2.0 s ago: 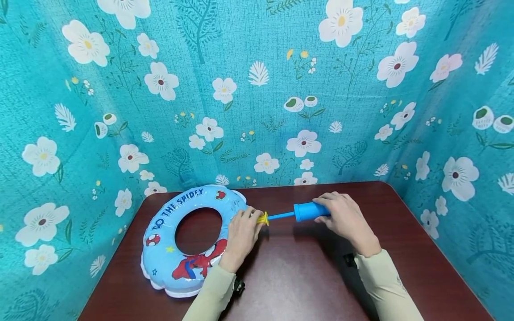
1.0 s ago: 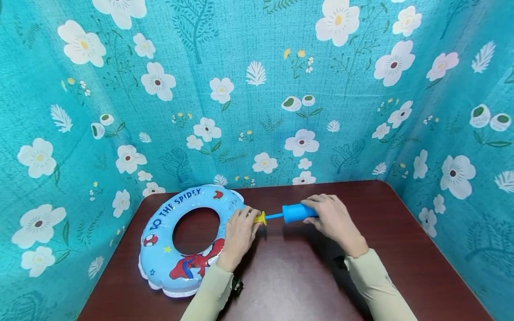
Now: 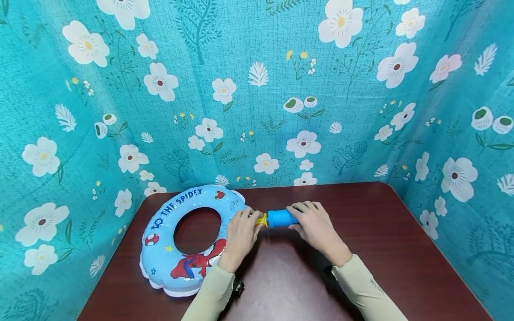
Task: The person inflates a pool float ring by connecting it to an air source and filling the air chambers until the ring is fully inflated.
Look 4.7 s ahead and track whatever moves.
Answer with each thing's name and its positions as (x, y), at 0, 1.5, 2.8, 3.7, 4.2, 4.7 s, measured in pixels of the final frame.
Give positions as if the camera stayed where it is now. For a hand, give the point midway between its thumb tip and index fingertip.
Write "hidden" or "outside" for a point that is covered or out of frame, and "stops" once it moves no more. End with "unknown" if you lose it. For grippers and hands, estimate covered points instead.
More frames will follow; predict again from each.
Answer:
blue hand pump with yellow nozzle: (282, 218) (300, 213) (300, 214) (282, 221) (294, 216) (296, 215)
right hand: (293, 218) (313, 212) (313, 212) (291, 221) (305, 216) (307, 214)

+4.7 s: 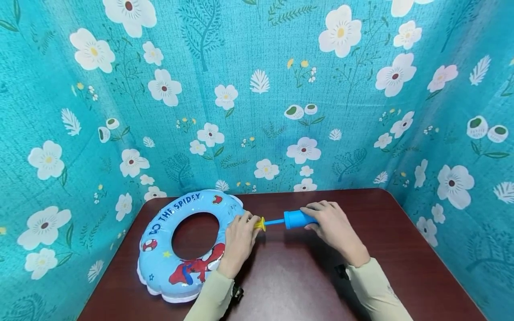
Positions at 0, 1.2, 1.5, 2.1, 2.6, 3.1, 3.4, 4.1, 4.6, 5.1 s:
blue hand pump with yellow nozzle: (296, 219) (292, 220) (280, 224) (301, 221) (279, 224) (297, 215) (286, 220) (299, 215) (294, 216) (274, 220)
right hand: (307, 219) (302, 220) (289, 224) (313, 220) (289, 223) (309, 214) (295, 219) (313, 214) (306, 216) (282, 220)

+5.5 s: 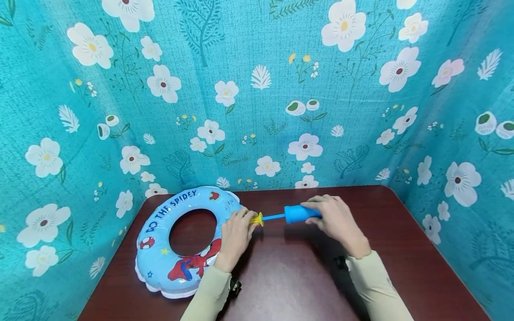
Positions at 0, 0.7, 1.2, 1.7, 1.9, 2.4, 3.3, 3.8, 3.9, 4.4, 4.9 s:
blue hand pump with yellow nozzle: (296, 214) (300, 211) (278, 219) (288, 213) (297, 210) (295, 213) (297, 215) (298, 213) (292, 215) (281, 220) (303, 211)
right hand: (308, 214) (313, 211) (287, 218) (299, 213) (310, 209) (307, 213) (309, 214) (310, 211) (303, 214) (291, 219) (316, 210)

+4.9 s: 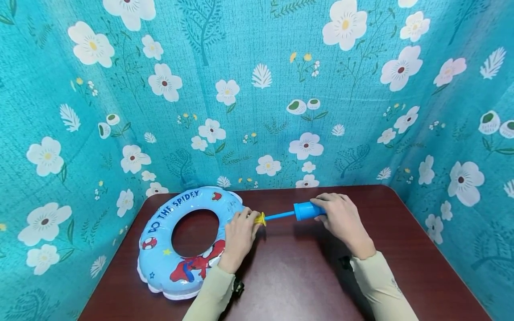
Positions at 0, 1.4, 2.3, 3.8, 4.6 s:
blue hand pump with yellow nozzle: (304, 210) (305, 212) (292, 215) (280, 218) (280, 220)
left hand: (265, 220) (267, 219) (266, 220) (267, 220) (237, 222)
right hand: (317, 209) (319, 211) (304, 214) (288, 218) (287, 221)

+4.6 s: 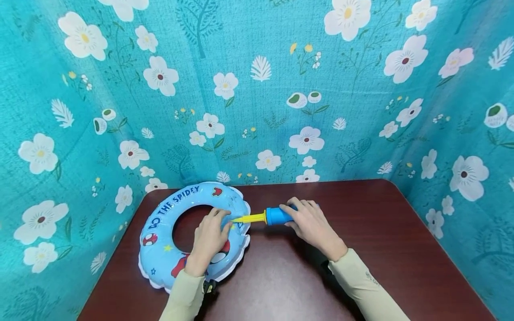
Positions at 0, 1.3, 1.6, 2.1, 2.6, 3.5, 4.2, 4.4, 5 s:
blue hand pump with yellow nozzle: (280, 216) (281, 217) (280, 219) (282, 215) (282, 214) (283, 212) (293, 208) (299, 207) (323, 208)
right hand: (287, 217) (272, 221) (266, 225) (267, 220) (268, 219) (269, 218) (280, 212) (287, 209) (315, 207)

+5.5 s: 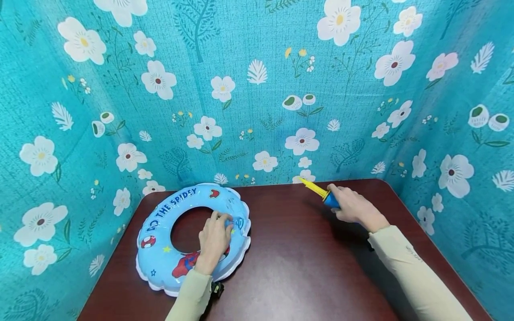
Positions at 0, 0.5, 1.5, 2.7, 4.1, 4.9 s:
blue hand pump with yellow nozzle: (339, 202) (354, 209) (367, 216) stops
right hand: (335, 202) (349, 201) (367, 207) (366, 203) (258, 209) (241, 213)

